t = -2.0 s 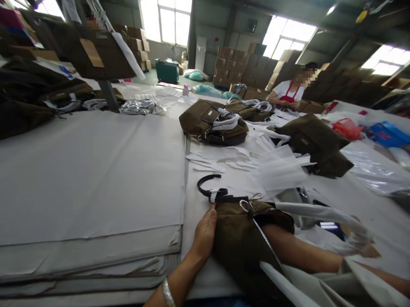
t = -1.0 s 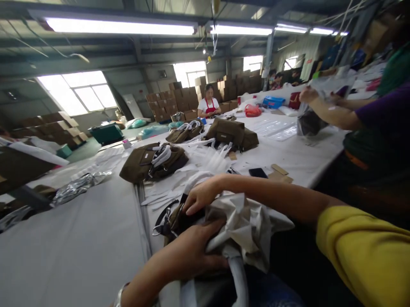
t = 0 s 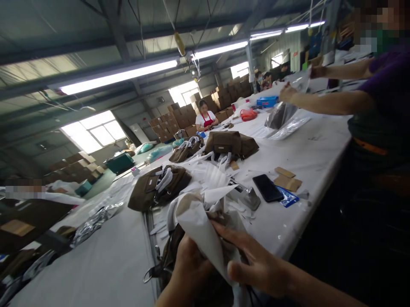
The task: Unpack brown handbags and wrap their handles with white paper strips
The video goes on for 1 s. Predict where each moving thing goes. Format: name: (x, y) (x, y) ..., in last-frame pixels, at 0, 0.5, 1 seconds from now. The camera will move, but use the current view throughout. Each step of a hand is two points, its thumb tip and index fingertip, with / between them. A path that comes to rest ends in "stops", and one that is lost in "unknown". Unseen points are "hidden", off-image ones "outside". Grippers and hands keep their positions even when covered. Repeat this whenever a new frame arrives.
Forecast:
crumpled white stuffing paper: (205, 226) (185, 227) (187, 225)
left hand: (220, 253)/(215, 240) (184, 252)/(185, 248) (190, 250)/(191, 249)
right hand: (229, 270)/(207, 219) (225, 231)/(221, 215) (211, 235)/(199, 231)

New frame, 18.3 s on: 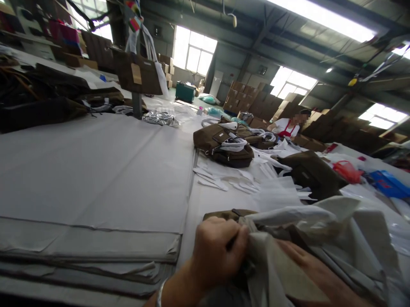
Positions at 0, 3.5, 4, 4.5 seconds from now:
brown handbag with white-wrapped handles: (247, 256) (243, 253) (235, 249) (284, 280)
crumpled white stuffing paper: (314, 252) hidden hidden (343, 261)
left hand: (245, 233)/(239, 246) outside outside (293, 260)/(302, 256)

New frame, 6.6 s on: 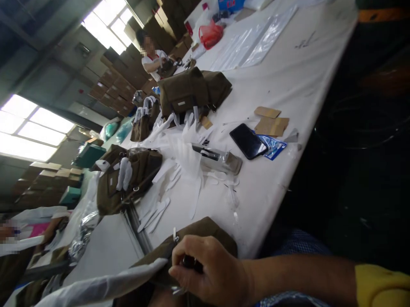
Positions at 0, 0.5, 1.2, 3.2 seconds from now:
brown handbag with white-wrapped handles: (186, 264) (178, 301) outside outside
right hand: (171, 275)/(176, 272) (184, 218)/(185, 218) (165, 253)/(173, 244) (172, 236)/(164, 216)

